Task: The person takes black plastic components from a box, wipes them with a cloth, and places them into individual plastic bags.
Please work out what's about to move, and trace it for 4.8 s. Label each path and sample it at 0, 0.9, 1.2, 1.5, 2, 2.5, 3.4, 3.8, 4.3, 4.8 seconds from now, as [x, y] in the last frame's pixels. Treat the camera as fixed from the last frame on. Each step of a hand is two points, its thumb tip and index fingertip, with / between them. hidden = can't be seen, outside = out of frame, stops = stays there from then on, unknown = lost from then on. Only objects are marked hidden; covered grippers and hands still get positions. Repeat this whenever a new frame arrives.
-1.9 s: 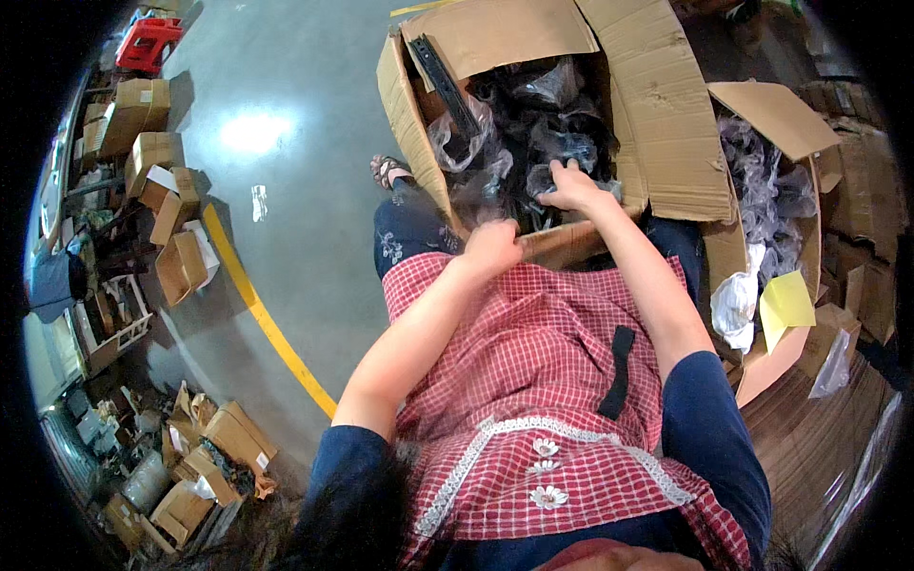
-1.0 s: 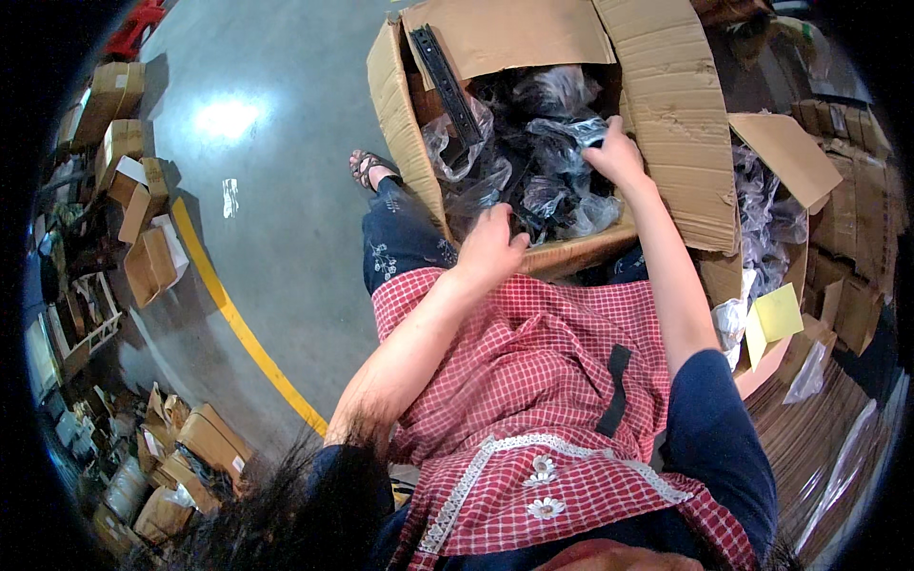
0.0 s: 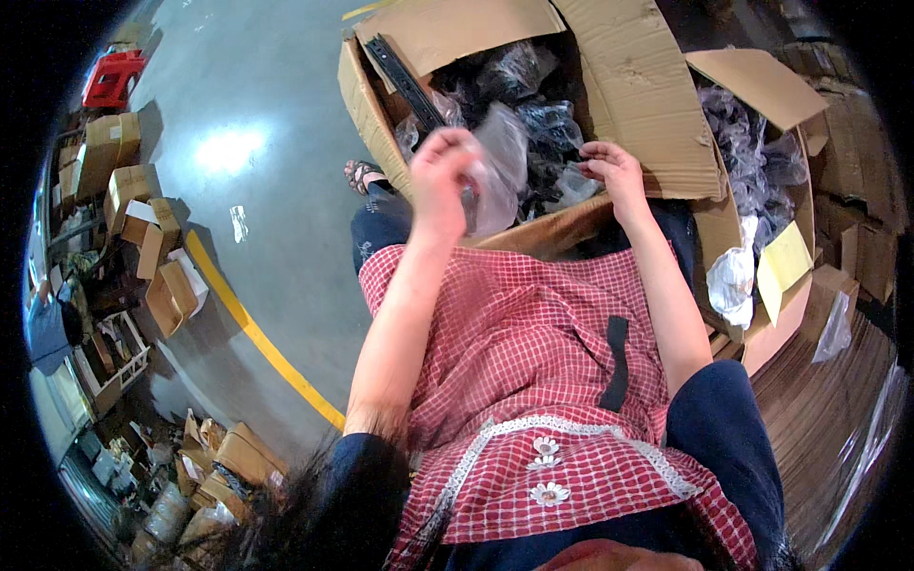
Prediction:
clear plastic bag: [496, 167] [460, 35] stops
bunch of black plastic brackets: hidden hidden hidden hidden [441, 167] [454, 164] [481, 169] [397, 154] [421, 161] [569, 237]
left hand: [467, 151]/[471, 143] [470, 169]/[464, 164] [481, 166]/[485, 159] [496, 168]/[499, 168] [452, 163]/[447, 149] [468, 159]/[454, 135] [474, 165]/[481, 139] [383, 149]/[385, 132] [417, 147]/[418, 139] [558, 191]/[581, 194]
right hand: [588, 162]/[583, 145] [533, 152]/[554, 125] [525, 130]/[523, 116] [570, 136]/[575, 123] [521, 186]/[523, 170] [514, 209]/[518, 193] [520, 228]/[518, 201] [553, 176]/[562, 178] [536, 94]/[528, 84] [593, 217]/[580, 172]

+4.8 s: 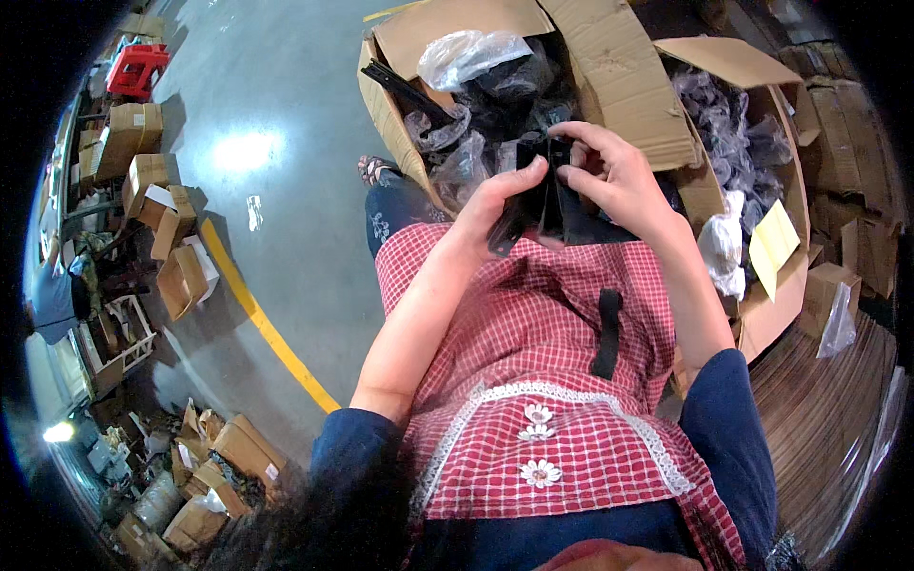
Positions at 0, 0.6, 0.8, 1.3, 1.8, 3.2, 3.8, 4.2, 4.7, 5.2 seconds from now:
white cloth: [721, 246] [721, 246] [721, 246] [721, 246] [721, 246] [721, 246] [717, 228] [625, 194] [594, 216] [554, 211]
bunch of black plastic brackets: [550, 197] [597, 249] [592, 250] [569, 257] [559, 251] [545, 226] [525, 236] [497, 235] [509, 206] [509, 251]
left hand: [535, 152]/[561, 161] [574, 199]/[607, 211] [578, 216]/[609, 221] [551, 264]/[593, 182] [553, 266]/[582, 213] [555, 251]/[560, 204] [485, 211]/[540, 184] [502, 200]/[526, 186] [504, 187]/[520, 168] [512, 206]/[536, 190]
right hand: [570, 177]/[557, 139] [608, 221]/[614, 190] [623, 237]/[617, 209] [570, 324]/[593, 244] [605, 286]/[589, 251] [548, 287]/[544, 236] [729, 255]/[735, 236] [524, 255]/[535, 211] [624, 225]/[607, 199] [515, 261]/[550, 191]

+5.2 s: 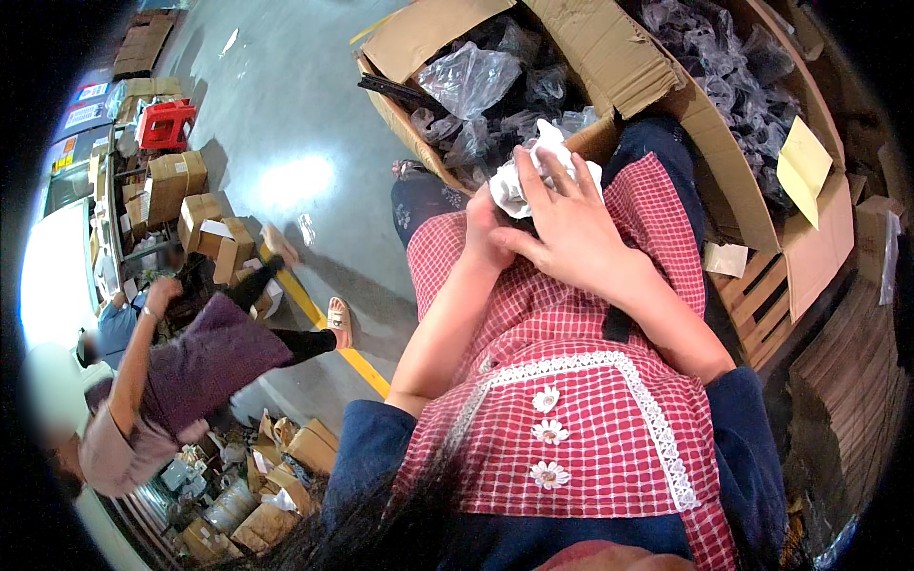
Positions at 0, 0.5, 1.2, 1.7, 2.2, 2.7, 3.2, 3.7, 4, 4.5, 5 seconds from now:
white cloth: [540, 171] [539, 173] [545, 192] [532, 181] [547, 234] [564, 216] [555, 273] [560, 233] [573, 223] [567, 234] [589, 224]
bunch of black plastic brackets: [511, 221] [509, 221] [487, 167] [498, 190] [510, 220] [527, 231] [524, 220] [524, 232] [527, 225] [521, 234] [507, 246]
left hand: [502, 176]/[529, 156] [490, 176]/[514, 167] [488, 168]/[517, 148] [496, 159]/[521, 148] [506, 176]/[527, 188] [501, 196]/[550, 166] [472, 181]/[541, 191] [481, 182]/[547, 190] [506, 187]/[567, 197] [485, 190]/[550, 199] [457, 199]/[527, 202]
right hand: [509, 228]/[528, 151] [549, 234]/[513, 175] [539, 248]/[507, 191] [537, 226]/[515, 174] [555, 245]/[533, 229] [563, 258]/[556, 227] [559, 295]/[539, 268] [558, 283]/[531, 241] [565, 281]/[548, 233] [564, 283]/[551, 264] [584, 254]/[577, 223]

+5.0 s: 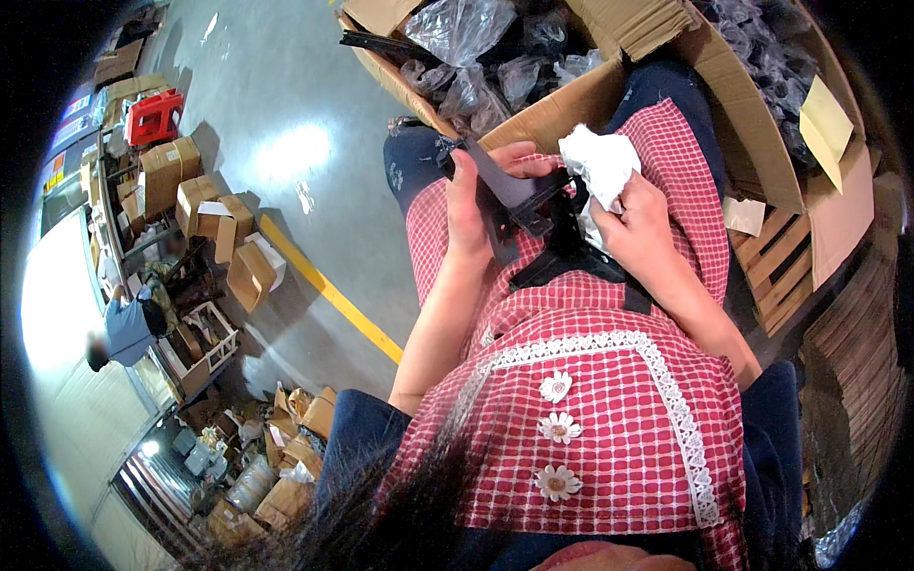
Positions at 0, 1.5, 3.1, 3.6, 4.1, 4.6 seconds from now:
white cloth: [600, 171] [619, 170] [604, 171] [594, 195] [603, 170] [613, 167]
bunch of black plastic brackets: [508, 197] [504, 214] [564, 224] [564, 218] [591, 206] [582, 220]
left hand: [449, 148]/[529, 149] [457, 163]/[533, 144] [531, 159]/[596, 182] [543, 164]/[595, 171] [589, 187]/[619, 183] [589, 170]/[621, 183]
right hand: [595, 205]/[586, 170] [593, 175]/[588, 159] [584, 252]/[572, 253] [613, 229]/[592, 221] [604, 257]/[596, 239] [620, 241]/[598, 229]

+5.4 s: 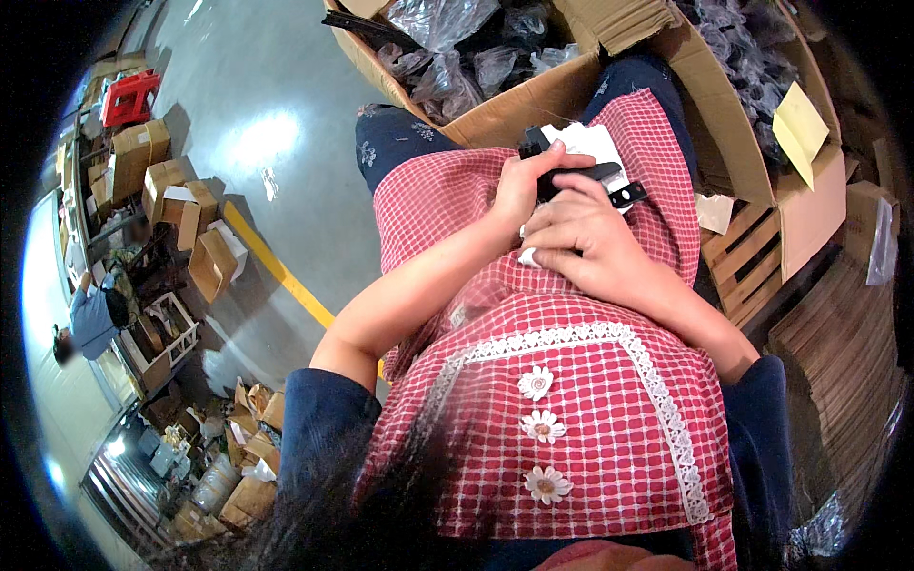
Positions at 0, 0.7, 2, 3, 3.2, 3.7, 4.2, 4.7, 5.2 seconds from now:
white cloth: [586, 154] [584, 196] hidden [799, 143] stops
bunch of black plastic brackets: [564, 178] [556, 190] [582, 165] [576, 171] [588, 184] [608, 187] [590, 119] [458, 67] [442, 70]
black plastic bracket: [541, 228] [541, 228] [541, 228] [695, 83] [629, 93] [604, 79] [597, 13] [522, 21] [528, 39]
left hand: [560, 143]/[586, 163] [561, 140]/[592, 163] [593, 140]/[608, 146] [580, 145]/[603, 144] [600, 166]/[609, 158] [627, 198]/[630, 178] [591, 133]/[598, 112] [458, 69]/[447, 41] [438, 58]/[439, 62]
right hand: [540, 255]/[534, 251] [595, 209]/[599, 206] unknown

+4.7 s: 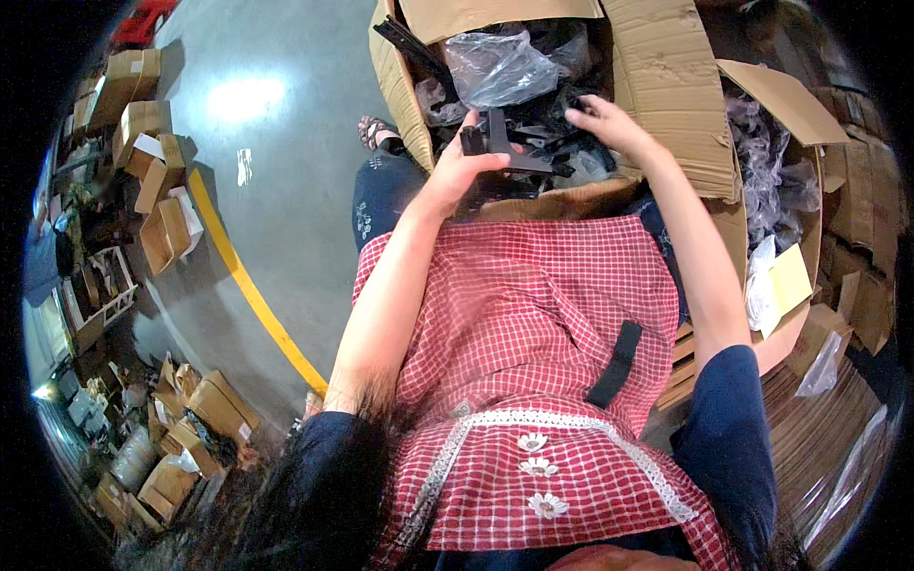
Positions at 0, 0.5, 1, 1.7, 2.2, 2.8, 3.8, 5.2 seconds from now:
bunch of black plastic brackets: [503, 150] [486, 146] [494, 183] [511, 169] [512, 144] [490, 145] [530, 148] [658, 280]
black plastic bracket: [574, 117] [567, 131] [563, 183] [545, 147] [541, 226] [521, 153] [629, 127] [661, 273]
left hand: [507, 158]/[497, 112] [487, 133]/[484, 135] [500, 135]/[528, 140] [503, 139]/[523, 143] [494, 125]/[519, 114] [491, 129]/[514, 117] [515, 122]/[538, 130] [647, 296]/[634, 303]
right hand: [567, 111]/[576, 104] [579, 131]/[581, 115] [597, 141]/[582, 132] [552, 101]/[538, 96] [578, 203]/[570, 188] [531, 153]/[542, 146] [615, 103]/[583, 103] [677, 276]/[667, 237]

